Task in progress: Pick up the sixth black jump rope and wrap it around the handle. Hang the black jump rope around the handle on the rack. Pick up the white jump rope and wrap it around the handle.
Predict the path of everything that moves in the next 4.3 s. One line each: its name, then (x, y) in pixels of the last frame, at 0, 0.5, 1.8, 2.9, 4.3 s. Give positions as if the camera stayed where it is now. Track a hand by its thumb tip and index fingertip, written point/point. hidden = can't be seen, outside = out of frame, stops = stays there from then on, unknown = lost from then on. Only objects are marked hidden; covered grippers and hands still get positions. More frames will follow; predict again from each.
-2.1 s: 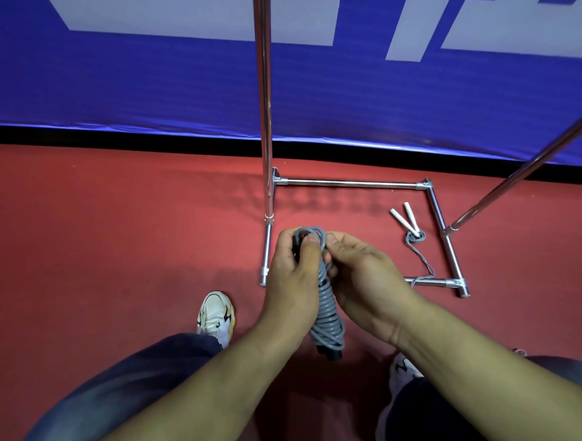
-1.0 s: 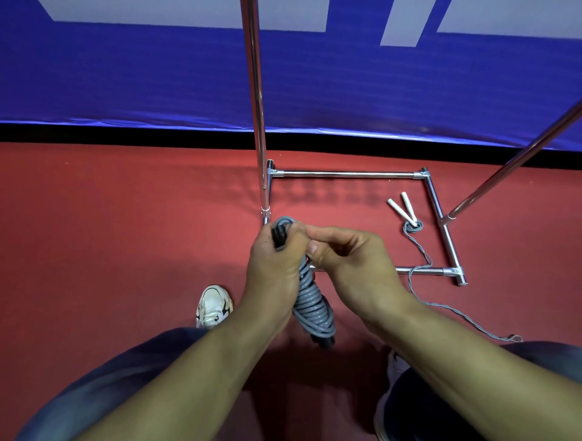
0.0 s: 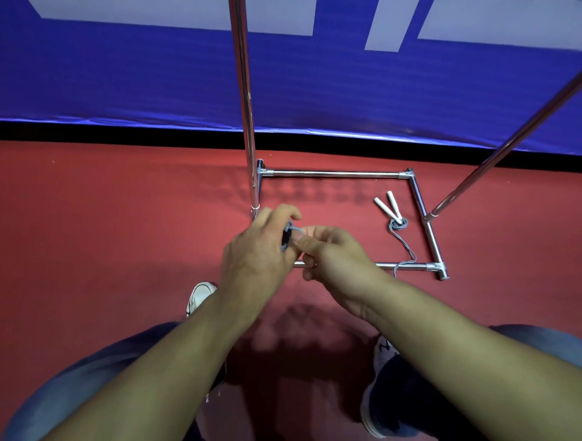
gray jump rope with black handles: (287, 240) (297, 246) outside hidden outside
gray jump rope with white handles: (394, 214) (394, 214) (394, 214) (394, 214) (418, 119)
left hand: (302, 235)/(300, 215) (322, 226)/(316, 217) unknown
right hand: (292, 234)/(286, 241) (332, 196)/(329, 205) unknown

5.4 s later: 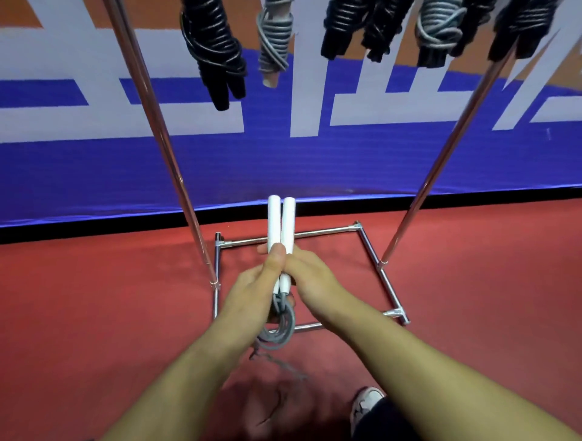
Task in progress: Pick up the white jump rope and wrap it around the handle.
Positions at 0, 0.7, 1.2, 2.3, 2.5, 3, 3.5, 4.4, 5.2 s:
gray jump rope with white handles: (281, 264) (182, 268) (158, 261) (191, 258) (184, 267) (182, 276) (129, 271) (179, 277) (250, 301)
left hand: (281, 245)/(296, 288) (198, 234)/(219, 245) (190, 240)/(210, 248) (205, 243)/(215, 258) (211, 243)/(223, 259) (207, 241)/(222, 255) (152, 236)/(175, 238) (206, 253)/(230, 258) (253, 281)/(256, 288)
right hand: (272, 257)/(263, 261) (247, 291)/(240, 311) (245, 303)/(245, 304) (314, 259)/(319, 229) (273, 288)/(268, 231) (210, 351)/(202, 374) (243, 296)/(253, 319) (249, 311)/(247, 252) (273, 283)/(261, 285)

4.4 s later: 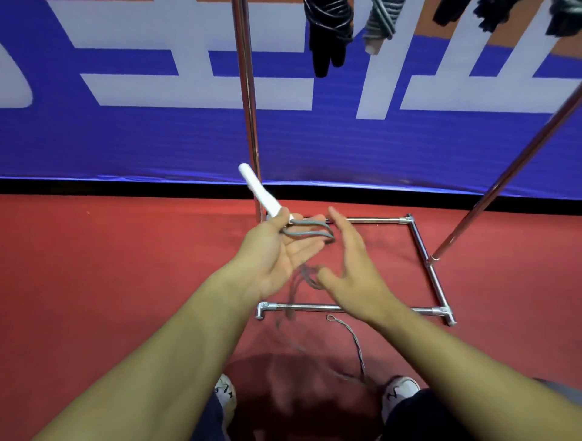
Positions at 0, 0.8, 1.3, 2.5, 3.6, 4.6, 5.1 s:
gray jump rope with white handles: (282, 218) (334, 249) (292, 228) (250, 205) (310, 256) (332, 234) (311, 235)
left hand: (288, 210)/(308, 218) (324, 243)/(327, 250) (278, 192)/(285, 195) (236, 208)/(237, 217) (288, 245)/(298, 246) (322, 239)/(322, 229) (267, 201)/(282, 203)
right hand: (321, 268)/(323, 215) (345, 246)/(335, 246) (386, 245)/(370, 247) (422, 101)/(436, 88) (339, 230)/(338, 251) (344, 215)/(335, 230) (291, 257)/(296, 260)

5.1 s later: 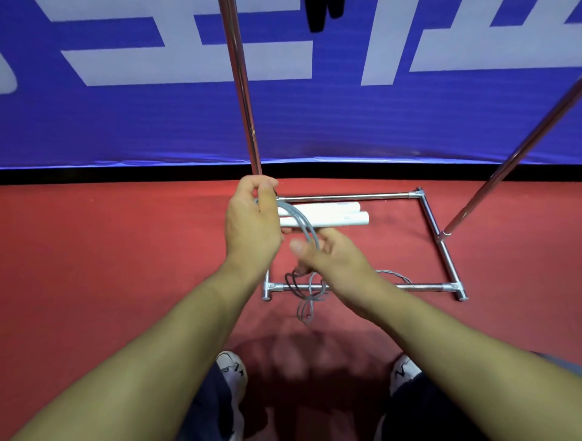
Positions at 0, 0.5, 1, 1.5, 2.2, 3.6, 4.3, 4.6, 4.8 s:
gray jump rope with white handles: (311, 216) (301, 260) (295, 205) (295, 208) (256, 188) (292, 210) (279, 201) (280, 199) (297, 240)
left hand: (262, 182)/(278, 183) (276, 213)/(287, 208) (240, 170)/(256, 171) (235, 170)/(252, 170) (192, 171)/(207, 160) (233, 173)/(250, 172) (209, 168)/(227, 160) (211, 172)/(228, 161) (247, 183)/(269, 184)
right hand: (290, 241)/(295, 245) (324, 229)/(318, 227) (283, 254)/(274, 274) (286, 265)/(284, 266) (279, 295)/(270, 290) (299, 258)/(307, 254) (289, 275)/(292, 283) (294, 275)/(275, 268) (328, 237)/(319, 227)

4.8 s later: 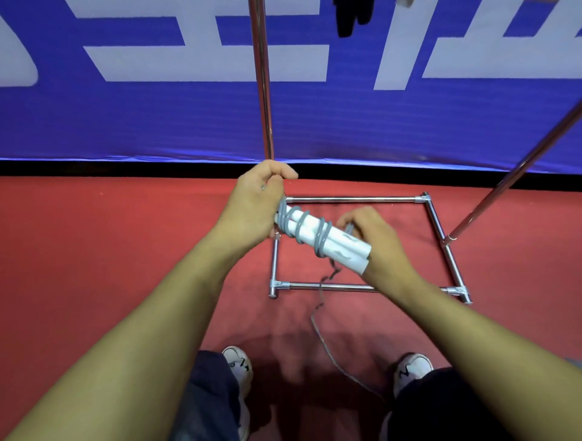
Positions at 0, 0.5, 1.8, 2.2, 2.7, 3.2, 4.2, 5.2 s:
gray jump rope with white handles: (316, 235) (311, 210) (306, 207) (303, 190) (303, 190) (318, 198) (278, 175) (316, 255)
left hand: (272, 178)/(293, 180) (251, 171)/(269, 167) (243, 178)/(258, 173) (237, 183)/(252, 171) (237, 184)/(252, 171) (253, 191)/(267, 178) (217, 175)/(228, 162) (286, 200)/(307, 206)
right hand: (346, 234)/(337, 224) (328, 255)/(323, 241) (342, 243)/(337, 238) (346, 216)/(334, 219) (342, 219)/(326, 206) (345, 201)/(339, 223) (335, 236)/(325, 240) (363, 223)/(355, 214)

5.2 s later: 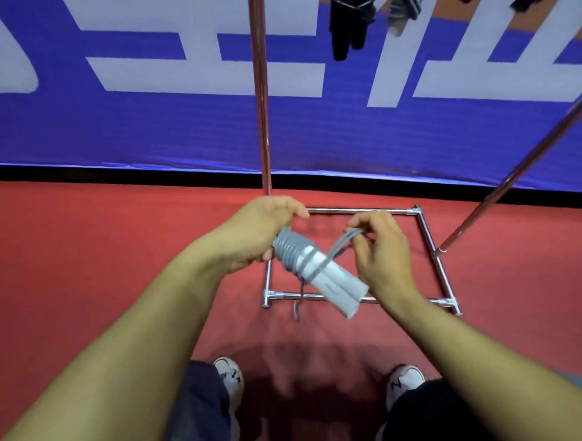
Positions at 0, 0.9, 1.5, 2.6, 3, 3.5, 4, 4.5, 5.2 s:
gray jump rope with white handles: (311, 266) (281, 191) (277, 185) (289, 182) (250, 173) (310, 274) (313, 222) (302, 198) (290, 190)
left hand: (282, 212)/(302, 218) (218, 189)/(231, 178) (216, 188)/(227, 175) (224, 179)/(234, 167) (190, 184)/(198, 173) (283, 221)/(296, 229) (255, 201)/(272, 195) (243, 192)/(254, 185) (224, 179)/(235, 170)
right hand: (356, 235)/(349, 226) (336, 246)/(319, 251) (316, 255)/(314, 285) (340, 270)/(326, 264) (332, 277)/(310, 278) (388, 234)/(376, 222) (323, 277)/(316, 257) (320, 266)/(321, 294) (333, 277)/(338, 284)

